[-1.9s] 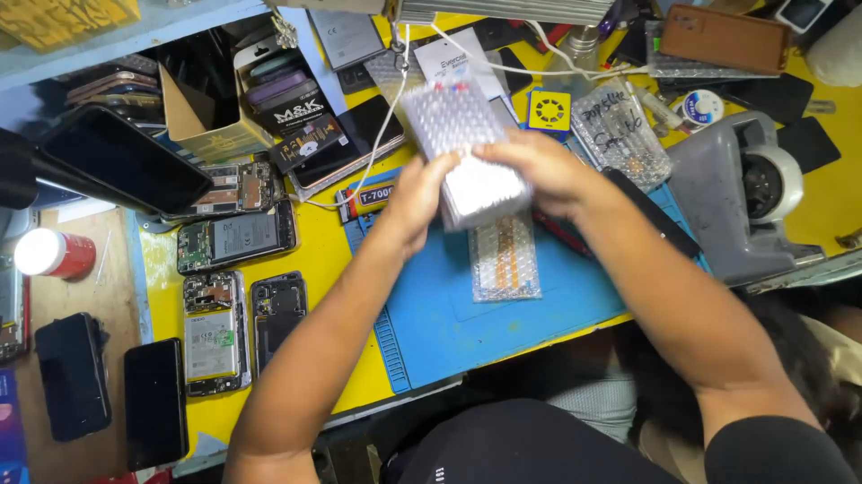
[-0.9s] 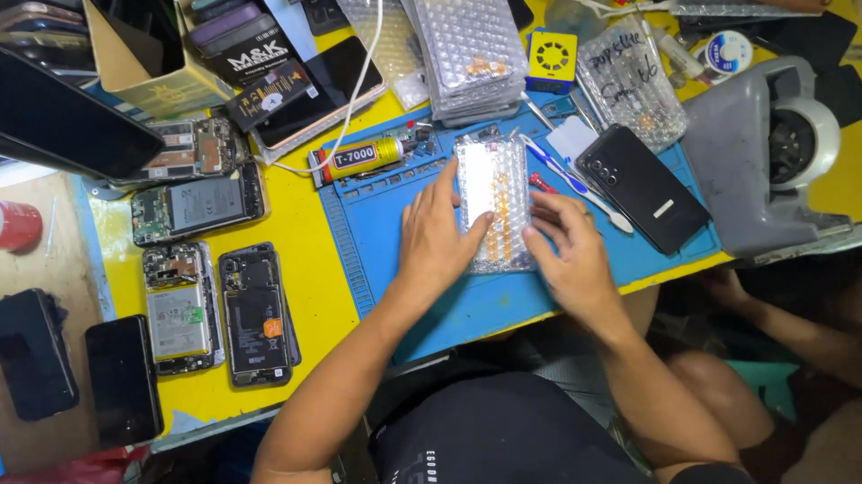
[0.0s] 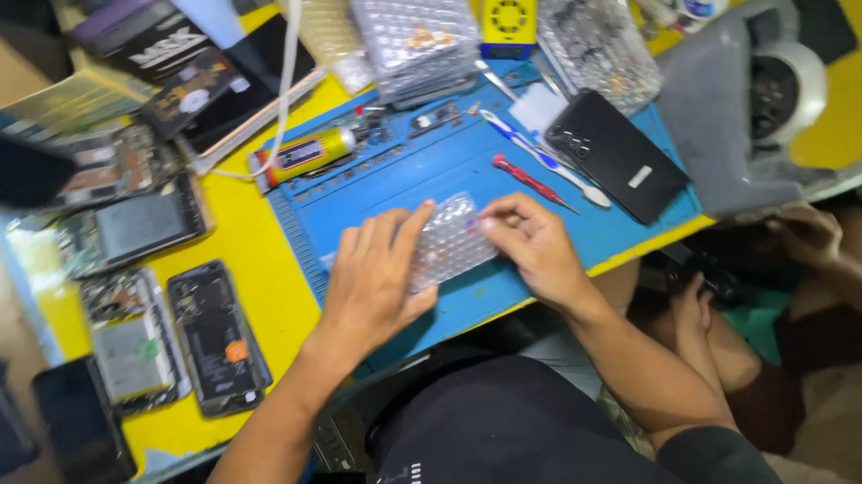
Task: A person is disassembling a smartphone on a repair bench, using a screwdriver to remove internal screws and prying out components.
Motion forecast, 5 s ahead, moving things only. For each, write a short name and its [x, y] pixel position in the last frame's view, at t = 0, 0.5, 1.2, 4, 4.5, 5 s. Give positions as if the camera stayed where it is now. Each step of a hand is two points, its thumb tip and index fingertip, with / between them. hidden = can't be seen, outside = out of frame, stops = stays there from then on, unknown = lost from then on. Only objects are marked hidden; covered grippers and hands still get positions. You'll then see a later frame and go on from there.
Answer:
bubble wrap sleeve: [424, 249] [423, 256] [358, 236] [308, 200] stops
replacement screen with orange flex cable: [431, 247] [436, 252] [468, 214] [462, 258] [483, 297] [426, 278]
left hand: [428, 289]/[430, 205] [421, 293]/[435, 214] [353, 275]/[351, 193] unknown
right hand: [485, 219]/[479, 204] [462, 253]/[476, 244] [535, 206]/[542, 194] [516, 212]/[468, 254] [473, 278]/[453, 297] [449, 272]/[405, 269]

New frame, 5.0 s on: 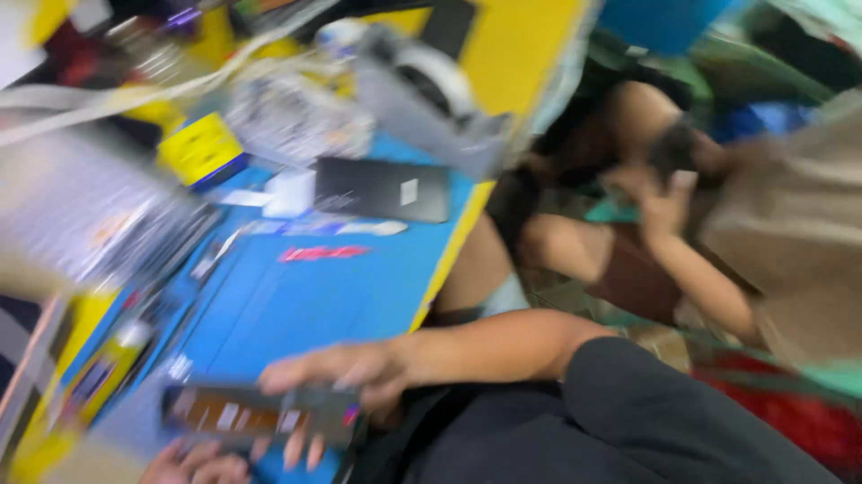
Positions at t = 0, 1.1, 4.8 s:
replacement screen with orange flex cable: [263, 414] [276, 343] [275, 344]
left hand: [201, 452]/[214, 461] outside/[456, 468] unknown
right hand: [292, 386]/[256, 410] [297, 329]/[262, 342] [299, 329]/[269, 345]

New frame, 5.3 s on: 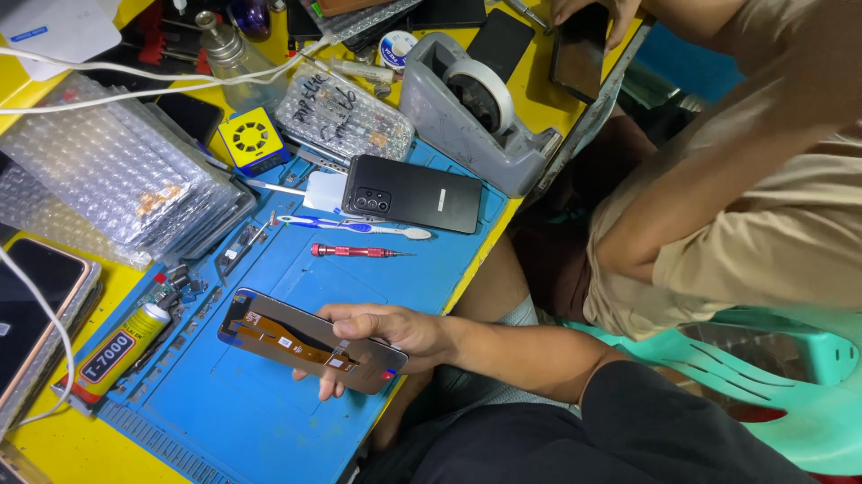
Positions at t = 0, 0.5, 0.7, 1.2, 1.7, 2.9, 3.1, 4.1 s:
replacement screen with orange flex cable: [311, 342] [314, 348] [328, 334] [364, 295] [331, 339] [249, 307] [230, 291] [94, 304]
opened phone with orange battery sticker: hidden outside outside outside outside outside outside [261, 450]
right hand: [339, 330]/[300, 343] [341, 328]/[303, 339] [350, 318]/[310, 350] [358, 290]/[349, 325] [332, 334]/[314, 333] [264, 302]/[256, 299] [238, 292]/[222, 271] [130, 315]/[126, 251]

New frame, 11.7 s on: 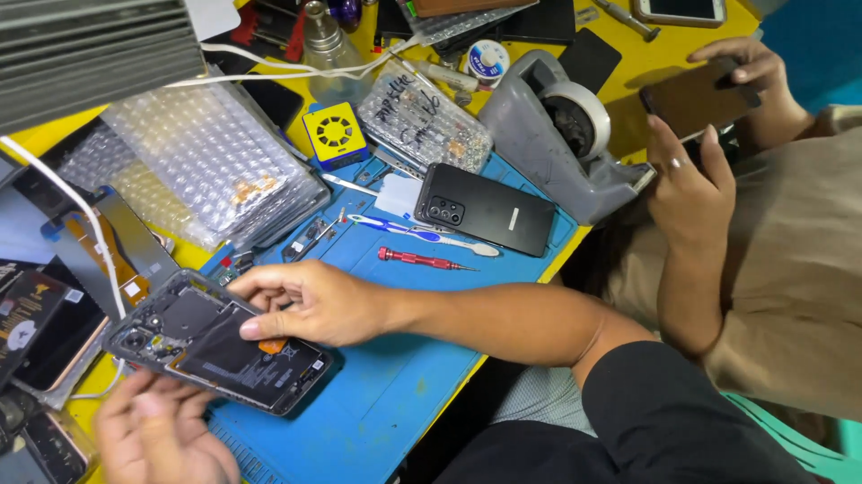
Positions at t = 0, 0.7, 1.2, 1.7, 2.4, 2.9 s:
opened phone with orange battery sticker: [220, 343] [202, 330] [212, 330] [231, 322] [249, 356] [250, 363]
right hand: [248, 336]/[224, 299] [233, 318]/[208, 288] [236, 305]/[215, 271] [253, 307]/[227, 279] [258, 325]/[240, 318] [242, 322]/[233, 326]

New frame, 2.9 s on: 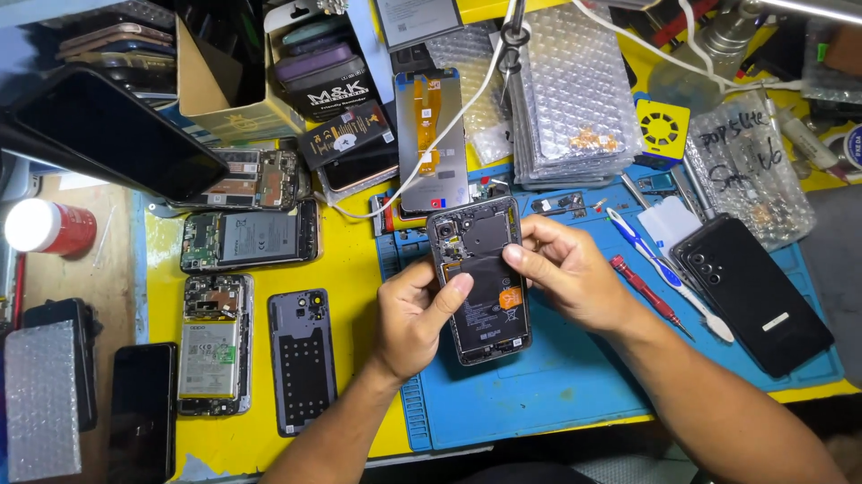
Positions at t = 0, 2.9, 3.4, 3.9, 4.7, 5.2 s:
opened phone with orange battery sticker: [481, 281] [461, 258] [473, 249] [473, 259] [408, 272] [455, 305]
right hand: [501, 246]/[485, 243] [488, 270]/[482, 242] [501, 252]/[487, 236] [504, 257]/[483, 242] [515, 333]/[512, 325] [522, 409]/[527, 404]

